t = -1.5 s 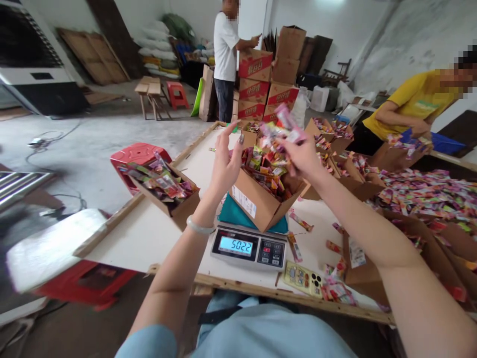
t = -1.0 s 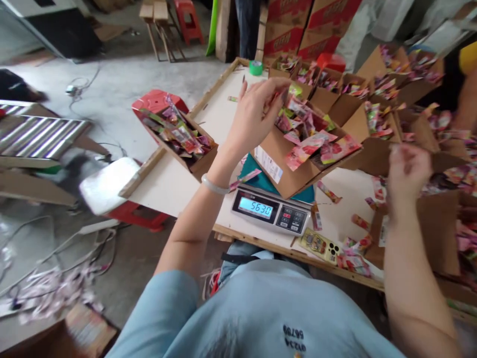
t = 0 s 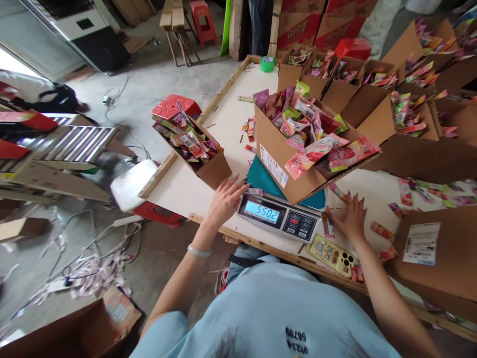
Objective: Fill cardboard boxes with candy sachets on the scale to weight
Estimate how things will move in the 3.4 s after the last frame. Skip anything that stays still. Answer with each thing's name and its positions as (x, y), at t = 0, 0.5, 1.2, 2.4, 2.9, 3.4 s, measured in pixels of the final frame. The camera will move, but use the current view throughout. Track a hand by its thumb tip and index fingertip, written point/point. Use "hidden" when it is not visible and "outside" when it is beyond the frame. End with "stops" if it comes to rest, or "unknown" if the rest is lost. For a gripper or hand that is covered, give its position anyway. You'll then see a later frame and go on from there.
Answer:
open cardboard box of candy sachets: (306, 145) (306, 145) (306, 145) (306, 145) (303, 156) (304, 156)
purple candy sachet: (253, 191) (237, 223) (230, 223) stops
bunch of orange and pink candy sachets: (328, 225) (337, 215) (424, 70) (317, 134) hidden hidden
left hand: (239, 194)/(250, 186) (239, 212)/(226, 199) (229, 221)/(226, 219) (226, 201)/(223, 194) (289, 143)/(305, 134) (302, 140)/(301, 131)
right hand: (328, 209)/(347, 196) (331, 213)/(342, 214) (407, 80)/(422, 48) (328, 126)/(350, 71) (365, 116)/(339, 116) (329, 163)/(336, 162)

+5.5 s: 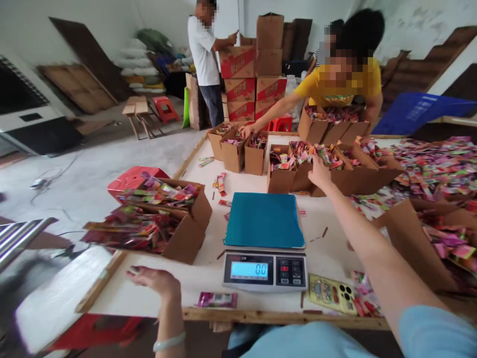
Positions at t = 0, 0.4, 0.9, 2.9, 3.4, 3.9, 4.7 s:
open cardboard box of candy sachets: (304, 167) (320, 192) (374, 239) (261, 203) stops
purple candy sachet: (217, 299) (217, 299) (217, 299) (217, 299) (217, 299) (203, 250) (249, 207)
left hand: (143, 261)/(122, 260) (266, 267)/(263, 248) (332, 232)/(339, 236) (212, 195)/(202, 176) (218, 276)/(217, 268) (194, 248)/(194, 250) (185, 261)/(175, 239)
right hand: (313, 169)/(311, 157) (342, 200)/(336, 195) (417, 297)/(409, 294) (279, 167)/(269, 141) (334, 252)/(346, 255) (362, 254)/(357, 250) (348, 195)/(359, 185)

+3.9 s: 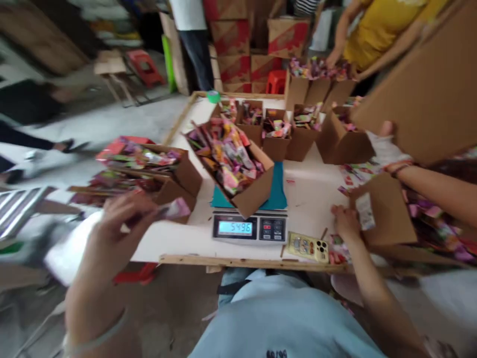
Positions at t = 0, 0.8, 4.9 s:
purple candy sachet: (171, 210) (217, 169) hidden
left hand: (160, 208)/(164, 211) (152, 219)/(138, 200) unknown
right hand: (336, 214)/(333, 211) (323, 157)/(337, 147) unknown

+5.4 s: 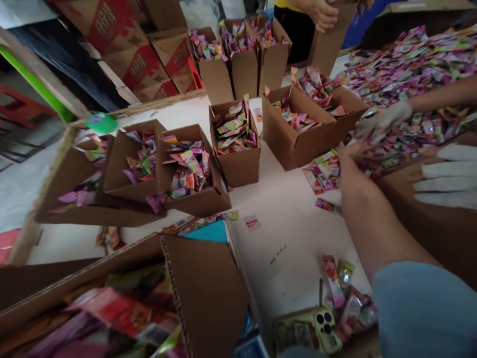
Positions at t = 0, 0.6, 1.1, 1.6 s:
handful of mixed candy sachets: hidden (299, 217) (315, 225) hidden
right hand: (326, 138)/(328, 146) (287, 225)/(289, 211) (307, 230)/(303, 212) unknown

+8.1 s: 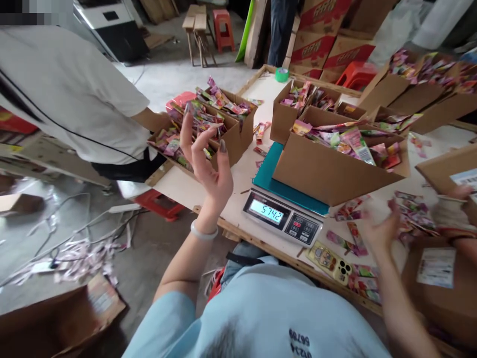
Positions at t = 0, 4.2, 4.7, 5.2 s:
open cardboard box of candy sachets: (339, 164) (310, 166) (178, 152) (191, 150)
left hand: (223, 154)/(216, 129) (257, 182)/(252, 167) (165, 159)/(179, 154) unknown

